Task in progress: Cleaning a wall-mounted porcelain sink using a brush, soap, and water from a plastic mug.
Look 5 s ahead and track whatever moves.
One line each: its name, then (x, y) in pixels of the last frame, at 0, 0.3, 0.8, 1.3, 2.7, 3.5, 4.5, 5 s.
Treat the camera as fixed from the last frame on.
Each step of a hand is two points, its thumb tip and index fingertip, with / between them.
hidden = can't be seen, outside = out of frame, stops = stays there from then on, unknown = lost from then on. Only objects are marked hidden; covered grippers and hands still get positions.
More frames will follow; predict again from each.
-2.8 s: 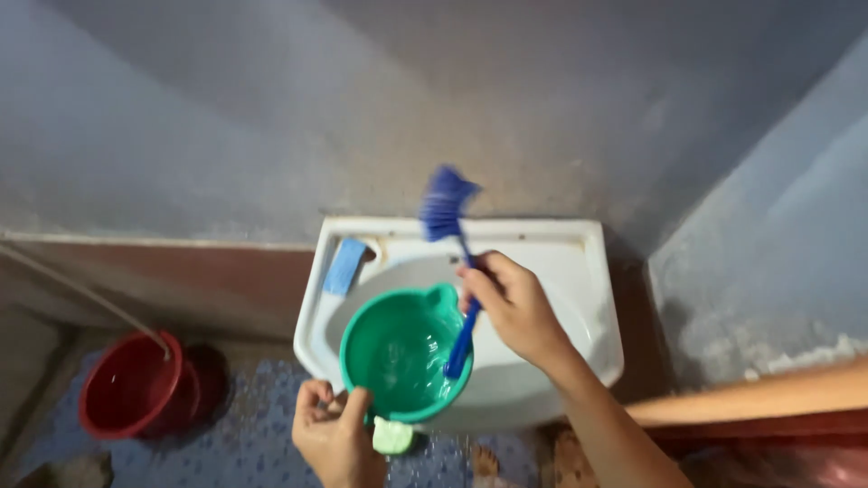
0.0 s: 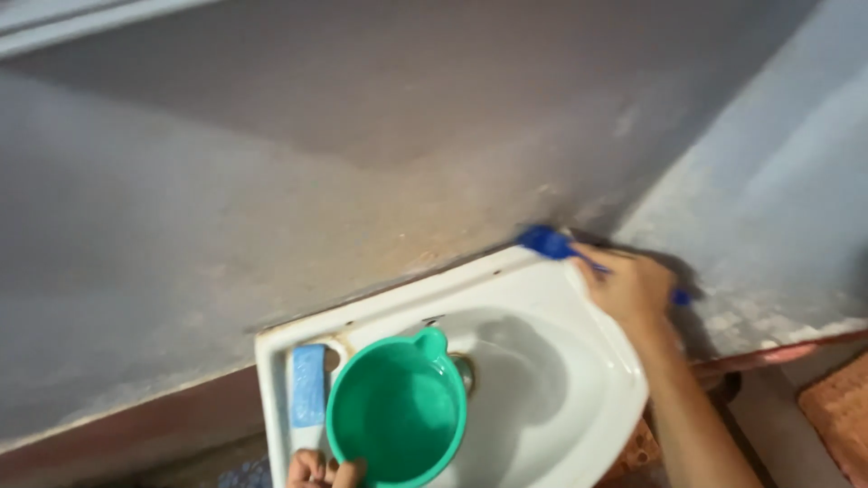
green plastic mug: (396, 411) (431, 356) (428, 326) (423, 309) (427, 354) (380, 391) (350, 411) (364, 400)
blue scrub brush: (593, 263) (613, 257) (573, 259) (599, 263) (542, 263) (438, 287) (401, 286) (458, 269)
left hand: (357, 462)/(326, 471) (393, 386)/(364, 395) (387, 350)/(356, 364) (382, 335)/(352, 346) (386, 371)/(367, 353) (342, 415)/(327, 389) (318, 451)/(293, 422) (330, 436)/(308, 407)
right hand: (573, 265)/(576, 248) (584, 260)/(583, 251) (569, 256)/(563, 249) (572, 267)/(571, 255) (528, 265)/(518, 257) (428, 297)/(415, 288) (394, 291)/(376, 286) (452, 275)/(438, 271)

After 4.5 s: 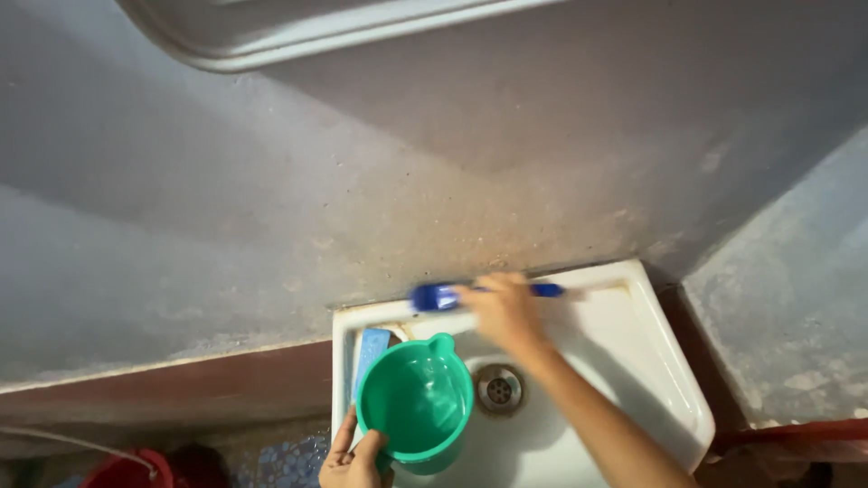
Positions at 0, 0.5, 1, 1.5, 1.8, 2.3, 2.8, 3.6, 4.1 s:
green plastic mug: (415, 404) (429, 396) (470, 381) (515, 377) (540, 365) (538, 371) (543, 369) (553, 354) (564, 349)
blue scrub brush: (479, 294) (536, 286) (631, 299) (713, 341) (663, 361) (673, 310) (672, 335) (666, 321) (673, 373)
left hand: (384, 435)/(363, 404) (396, 423)/(378, 392) (438, 403)/(421, 370) (479, 383)/(465, 350) (507, 369)/(492, 335) (504, 370)/(490, 337) (507, 366)/(496, 332) (522, 348)/(511, 316) (534, 337)/(523, 310)
right hand: (472, 298)/(456, 290) (529, 291)/(517, 285) (624, 297)/(617, 290) (682, 339)/(673, 322) (645, 350)/(642, 335) (665, 337)/(647, 312) (641, 327)/(635, 318) (666, 322)/(664, 294) (674, 369)/(661, 321)

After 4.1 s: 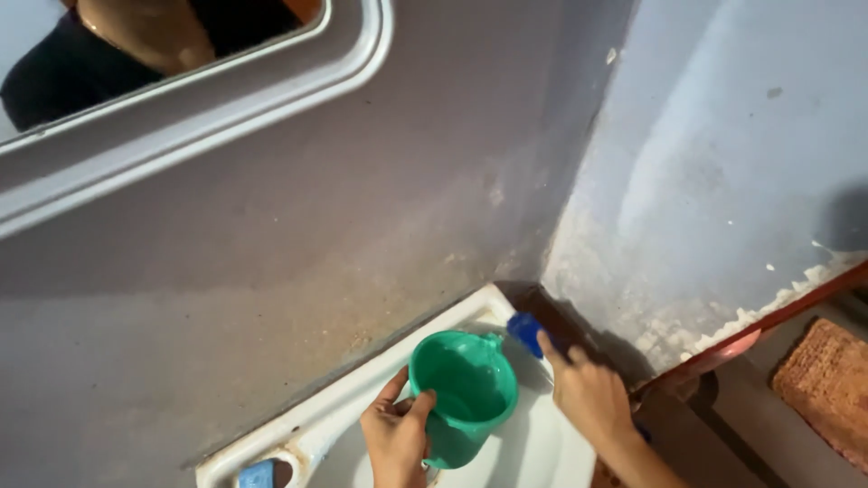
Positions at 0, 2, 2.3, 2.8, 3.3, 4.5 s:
green plastic mug: (462, 390) (401, 475) (402, 484) outside (414, 469) (416, 441)
blue scrub brush: (563, 366) (552, 347) (477, 360) (485, 355) (548, 350) (549, 274)
left hand: (430, 394)/(416, 368) outside/(374, 485) outside outside outside/(366, 487) (382, 478)/(368, 447)
right hand: (563, 362)/(536, 323) (501, 350)/(502, 327) (451, 374)/(443, 351) (455, 369)/(448, 346) (511, 347)/(508, 324) (529, 306)/(508, 298)

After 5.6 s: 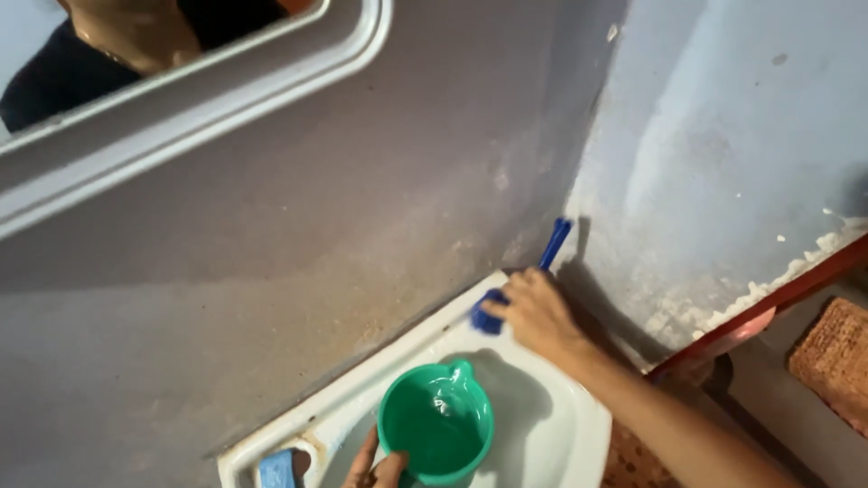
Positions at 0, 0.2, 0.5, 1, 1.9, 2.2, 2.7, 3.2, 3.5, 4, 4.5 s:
green plastic mug: (435, 423) (432, 420) (439, 420) (446, 418) (450, 417) (447, 427) (441, 423) (462, 418) (467, 411) (464, 429) (475, 454)
blue scrub brush: (522, 281) (543, 326) (534, 325) (580, 358) (576, 351) (565, 298) (520, 306) (562, 312) (591, 343) (587, 332) (588, 375)
left hand: (400, 450)/(382, 426) (400, 454)/(383, 426) (406, 446)/(392, 422) (415, 447)/(400, 420) (420, 449)/(401, 423) (415, 464)/(392, 435) (413, 460)/(391, 432) (432, 449)/(412, 423) (435, 447)/(418, 417) (439, 464)/(413, 437) outside/(421, 466)
right hand: (513, 309)/(486, 300) (513, 325)/(504, 306) (502, 324)/(494, 301) (534, 349)/(520, 331) (536, 335)/(536, 305) (524, 288)/(524, 273) (489, 295)/(485, 294) (536, 305)/(529, 288) (560, 331)/(544, 311) (573, 326)/(548, 307) (579, 380)/(546, 346)

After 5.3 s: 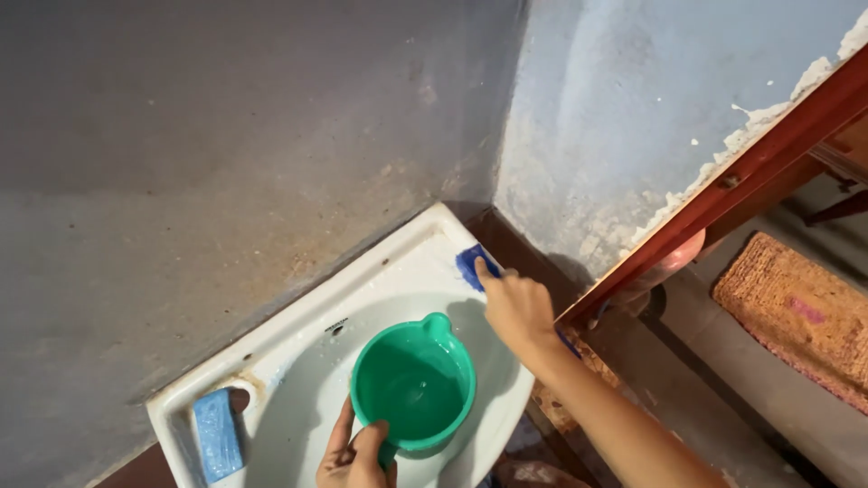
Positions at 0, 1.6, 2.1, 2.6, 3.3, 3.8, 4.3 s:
green plastic mug: (412, 388) (388, 372) (365, 400) (341, 429) (355, 462) outside hidden
blue scrub brush: (509, 297) (486, 274) (466, 312) (469, 278) (473, 295) (501, 377) (380, 441)
left hand: (382, 426)/(359, 392) (353, 415)/(338, 382) unknown
right hand: (501, 305)/(487, 263) (479, 281)/(458, 246) (449, 303)/(429, 277) (466, 292)/(442, 260) (491, 273)/(470, 275) (509, 377)/(493, 363) (402, 436)/(390, 427)

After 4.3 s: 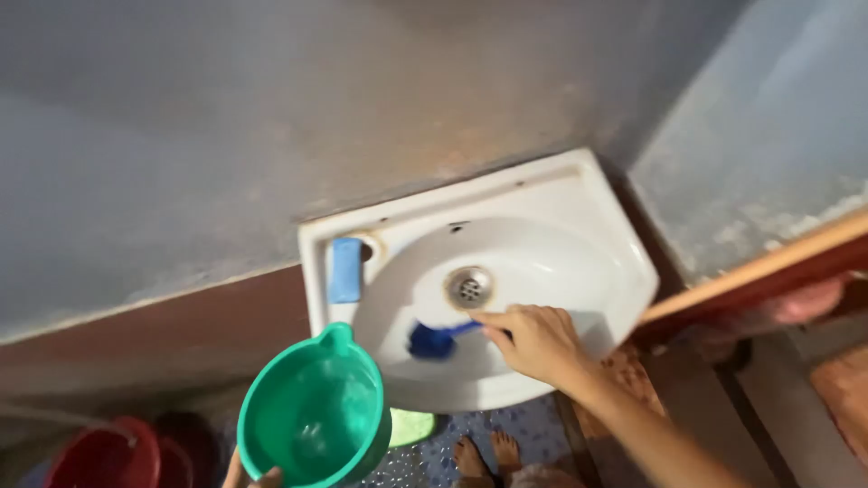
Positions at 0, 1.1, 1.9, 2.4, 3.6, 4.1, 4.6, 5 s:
green plastic mug: hidden (273, 370) (289, 435) (310, 454) (322, 467) (334, 473) (379, 474) outside
blue scrub brush: (473, 327) (387, 263) (392, 338) (376, 352) (391, 368) (462, 397) (551, 361) (595, 361)
right hand: (497, 329)/(484, 320) (410, 276)/(392, 255) (421, 348)/(400, 335) (407, 361)/(385, 345) (427, 377)/(396, 362) (496, 398)/(464, 386) (571, 372)/(543, 363) (614, 373)/(589, 359)

